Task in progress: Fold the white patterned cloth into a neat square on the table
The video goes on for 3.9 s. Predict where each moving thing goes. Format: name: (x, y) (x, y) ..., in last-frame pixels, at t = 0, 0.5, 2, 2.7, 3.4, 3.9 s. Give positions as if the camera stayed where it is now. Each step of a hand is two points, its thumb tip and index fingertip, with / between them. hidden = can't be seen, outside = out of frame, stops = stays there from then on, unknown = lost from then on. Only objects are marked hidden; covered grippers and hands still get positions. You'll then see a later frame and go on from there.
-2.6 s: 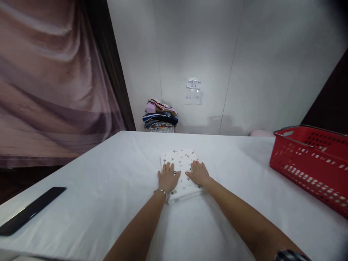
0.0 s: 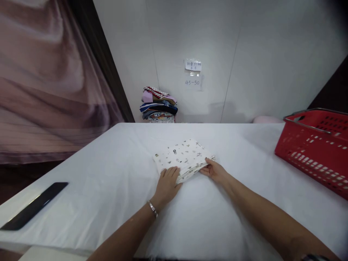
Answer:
white patterned cloth: (183, 158) (182, 165) (178, 166) stops
left hand: (179, 182)/(181, 169) (158, 187)/(166, 175) (202, 180)/(199, 180) (198, 179)/(200, 184) (202, 188)/(200, 185) (201, 192)/(200, 186)
right hand: (204, 159)/(203, 159) (213, 178)/(213, 177) (206, 173)/(206, 175) (203, 181)/(205, 183) (202, 185)/(207, 190) (204, 182)/(207, 186)

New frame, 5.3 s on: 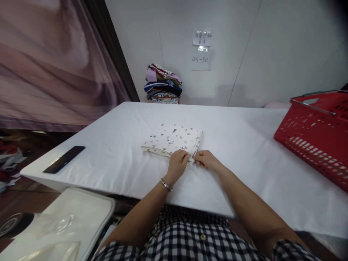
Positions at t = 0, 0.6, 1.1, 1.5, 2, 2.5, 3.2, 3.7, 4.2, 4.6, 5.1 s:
left hand: (189, 155)/(190, 159) (189, 160)/(191, 158) (188, 159)/(191, 156) (188, 161)/(192, 158) (188, 158)/(191, 154) (188, 159)/(191, 156) (189, 161)/(191, 159) (188, 158)/(188, 155) (187, 158)/(188, 155) (188, 162)/(190, 157) (185, 157)/(187, 152)
right hand: (193, 157)/(197, 161) (193, 157)/(195, 160) (193, 157)/(198, 161) (194, 155)/(198, 159) (198, 152)/(200, 155) (194, 158)/(197, 162) (194, 157)/(197, 160) (197, 154)/(201, 157) (193, 158)/(197, 161) (194, 157)/(197, 160) (191, 161)/(196, 163)

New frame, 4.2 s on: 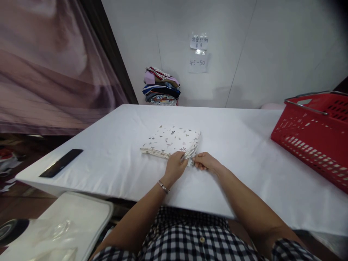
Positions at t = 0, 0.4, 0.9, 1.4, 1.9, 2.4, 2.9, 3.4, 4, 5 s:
left hand: (186, 159)/(187, 156) (187, 163)/(189, 158) (184, 158)/(185, 153) (185, 160)/(187, 155) (188, 165)/(189, 155) (184, 157)/(186, 150) (185, 156)/(187, 149) (185, 160)/(188, 154) (184, 162)/(189, 156) (151, 151)/(148, 149)

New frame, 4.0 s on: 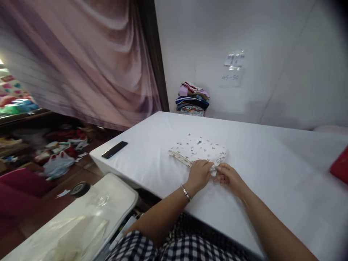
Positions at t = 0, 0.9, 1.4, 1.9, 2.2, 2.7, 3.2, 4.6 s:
white patterned cloth: (198, 152) (199, 153) (199, 153) (199, 152) (199, 153) (209, 123) (210, 142) (209, 147)
left hand: (208, 172)/(214, 167) (180, 154)/(176, 151) (184, 155)/(193, 155) unknown
right hand: (216, 167)/(219, 169) (214, 166)/(220, 170) (216, 165)/(222, 170) (218, 164)/(223, 170) (223, 165)/(228, 171) (239, 115)/(240, 118) (234, 154)/(239, 157) (216, 149)/(222, 144)

